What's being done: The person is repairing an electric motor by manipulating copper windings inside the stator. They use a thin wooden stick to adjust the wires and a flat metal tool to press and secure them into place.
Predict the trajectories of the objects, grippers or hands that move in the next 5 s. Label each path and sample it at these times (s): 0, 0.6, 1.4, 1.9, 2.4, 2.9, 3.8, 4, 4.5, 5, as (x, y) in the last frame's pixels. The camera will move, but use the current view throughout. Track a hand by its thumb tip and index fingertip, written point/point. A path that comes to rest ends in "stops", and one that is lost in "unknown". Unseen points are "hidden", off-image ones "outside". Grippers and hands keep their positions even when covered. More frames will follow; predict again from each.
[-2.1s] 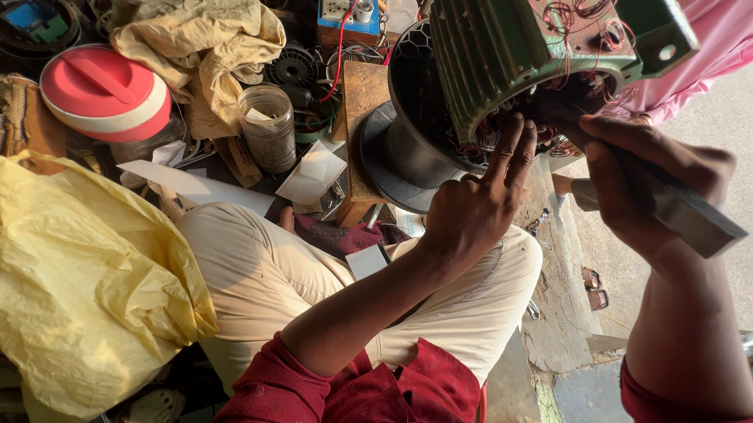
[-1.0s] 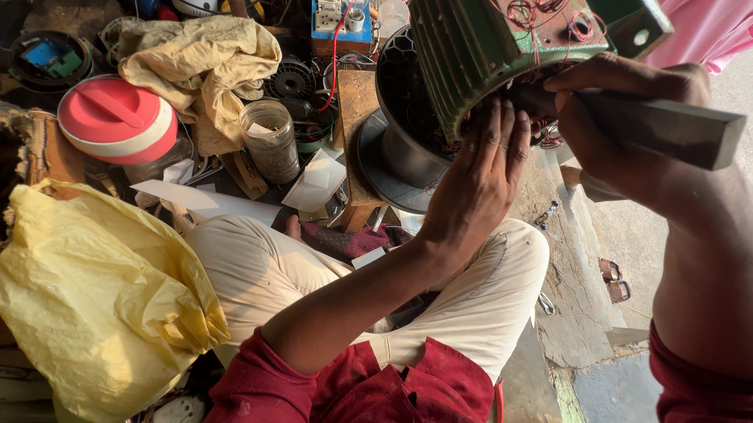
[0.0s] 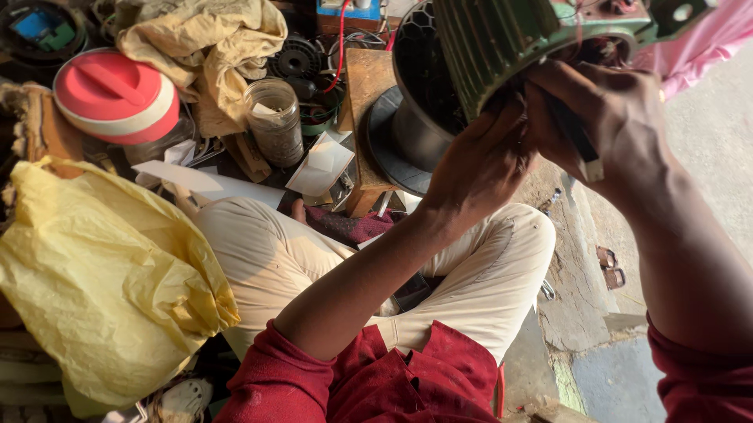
flat dark metal bar tool: (567, 127) (640, 154) (634, 151) (640, 156) (609, 134) (636, 151) (646, 130) (642, 147) (598, 113) (634, 134)
left hand: (526, 157)/(529, 119) (526, 155)/(524, 130) (521, 152)/(518, 133) (520, 155)/(519, 133) (526, 151)/(530, 123) (526, 146)/(534, 117) (526, 147)/(533, 111) (525, 151)/(544, 107) (524, 148)/(532, 114) (521, 149)/(539, 104)
right hand: (531, 83)/(517, 70) (591, 113)/(592, 100) (582, 115)/(582, 111) (594, 116)/(590, 96) (555, 95)/(551, 83) (586, 119)/(578, 106) (586, 97)/(581, 69) (591, 118)/(592, 100) (548, 82)/(545, 76) (576, 102)/(574, 86)

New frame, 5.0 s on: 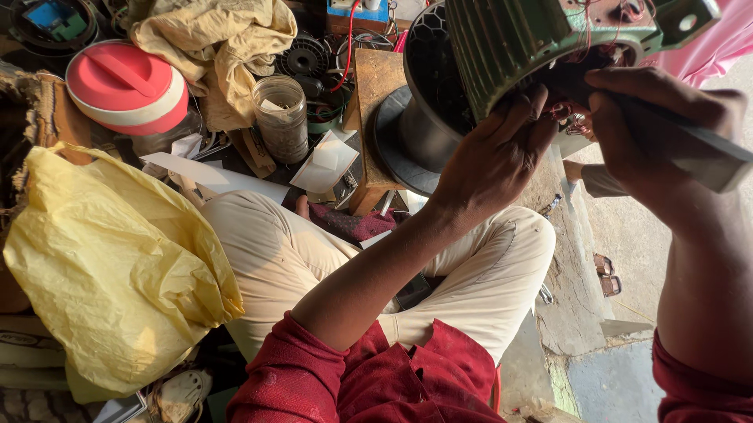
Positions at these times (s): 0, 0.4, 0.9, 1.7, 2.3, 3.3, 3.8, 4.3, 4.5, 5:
flat dark metal bar tool: (659, 132) (633, 120) (669, 143) (695, 128) (618, 128) (594, 116) (665, 172) (607, 150) (609, 141) (692, 215)
left hand: (537, 146)/(557, 100) (543, 145)/(558, 102) (543, 148)/(560, 105) (542, 147)/(544, 117) (541, 150)/(550, 111) (529, 157)/(537, 115) (534, 154)/(530, 138) (546, 163)/(532, 133) (543, 175)/(537, 125) (533, 172)/(523, 152)
right hand: (599, 97)/(598, 81) (591, 84)/(584, 72) (625, 116)/(621, 94) (631, 93)/(628, 75) (586, 89)/(580, 83) (558, 82)/(554, 75) (623, 138)/(622, 123) (579, 100)/(577, 88) (581, 97)/(582, 86) (669, 188)/(678, 169)

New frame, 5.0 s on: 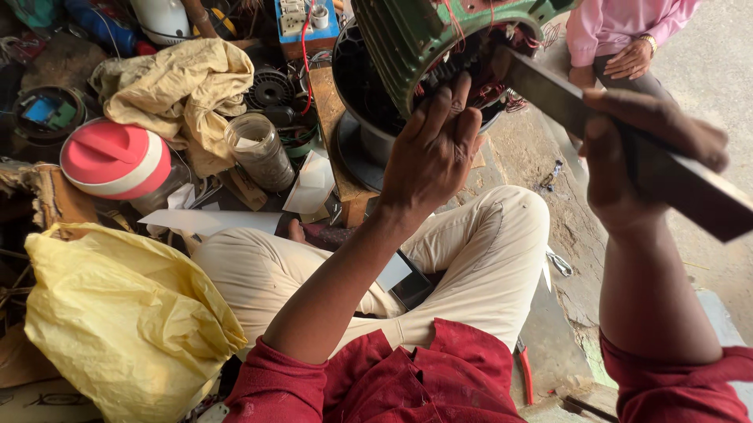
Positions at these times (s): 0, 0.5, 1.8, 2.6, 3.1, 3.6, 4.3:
green electric motor stator: (447, 33) (447, 33) (448, 48) (422, 72) (438, 50) (430, 42) (449, 43)
flat dark metal bar tool: (618, 139) (652, 255) hidden hidden hidden hidden hidden
left hand: (483, 138)/(464, 121) (479, 156)/(472, 121) outside (348, 23)/(354, 34) (388, 82)/outside (388, 57)/(386, 11) (428, 118)/(375, 88)
right hand: (588, 118)/(590, 97) (632, 202)/(608, 205) (469, 173)/(464, 138) (462, 182)/(459, 134) (504, 118)/(493, 96) (508, 144)/(559, 92) (582, 37)/(582, 24)

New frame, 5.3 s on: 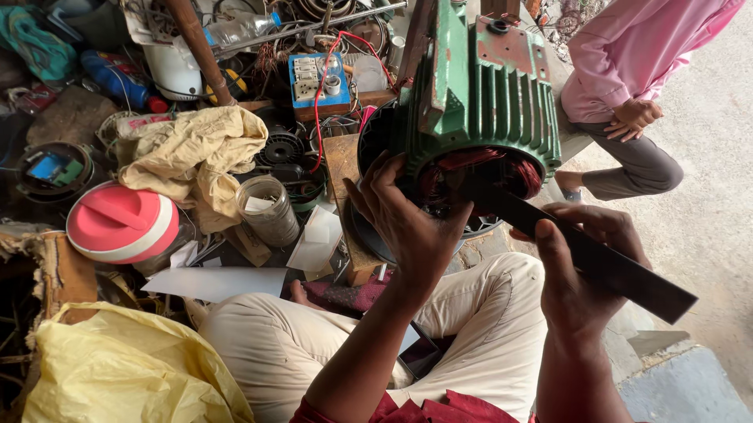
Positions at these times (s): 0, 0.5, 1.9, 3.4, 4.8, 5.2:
flat dark metal bar tool: (576, 249) (549, 252) (584, 241) (518, 268) (548, 252) (566, 266)
right hand: (546, 220)/(562, 217) (513, 213)/(519, 200) (536, 202)/(540, 207) (496, 234)/(496, 204) (511, 214)/(500, 183) (531, 231)/(511, 205)

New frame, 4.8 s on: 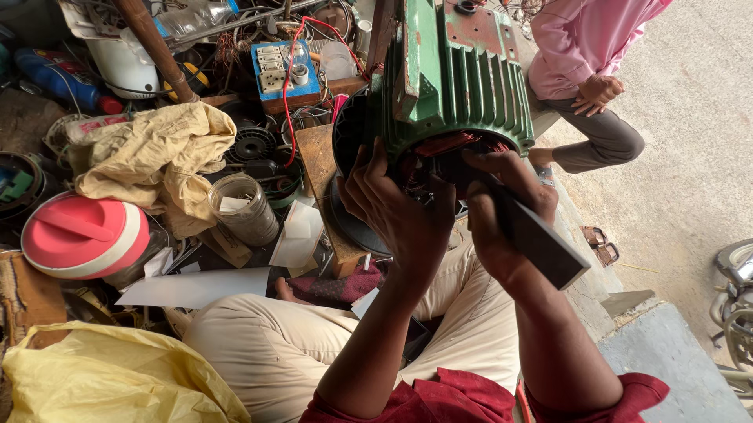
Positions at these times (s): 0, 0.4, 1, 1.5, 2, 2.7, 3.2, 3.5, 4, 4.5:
flat dark metal bar tool: (520, 223) (536, 235) (530, 244) (518, 238) (524, 247) (521, 255) (520, 255) (519, 257) (515, 235) (514, 257)
left hand: (441, 176)/(379, 141) (447, 169)/(377, 142) (434, 173)/(377, 143) (450, 176)/(379, 145) (446, 181)/(383, 150) (433, 189)/(381, 156) (429, 190)/(383, 159) (433, 186)/(377, 157) (426, 179)/(369, 151) (428, 181)/(373, 157)
right hand: (483, 190)/(471, 161) (503, 205)/(483, 181) (503, 213)/(493, 183) (493, 211)/(484, 188) (500, 220)/(488, 196) (499, 230)/(487, 205) (496, 229)/(487, 202) (495, 232)/(487, 206) (489, 207)/(477, 190) (487, 223)/(484, 190)

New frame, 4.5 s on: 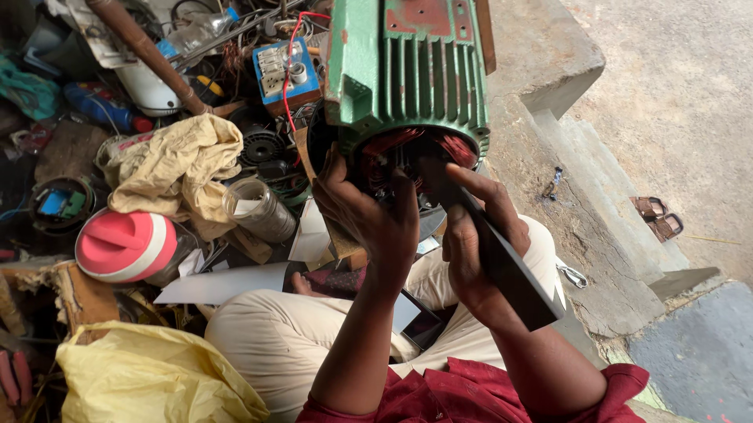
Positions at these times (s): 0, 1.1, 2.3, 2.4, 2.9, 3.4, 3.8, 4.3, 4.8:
flat dark metal bar tool: (488, 242) (502, 228) (469, 235) (480, 245) (459, 219) (448, 212) (453, 211) (471, 213) (476, 217)
left hand: (401, 169)/(343, 150) (407, 166)/(387, 185) (407, 159)/(326, 133) (411, 161)/(336, 128) (397, 166)/(330, 129) (396, 160)/(326, 124) (400, 159)/(328, 124) stops
right hand: (458, 209)/(455, 173) (479, 201)/(468, 168) (442, 207)/(437, 181) (451, 208)/(442, 181) (431, 189)/(425, 154) (420, 171)/(419, 141) (420, 170)/(425, 142) (432, 174)/(427, 144) (435, 186)/(436, 160)

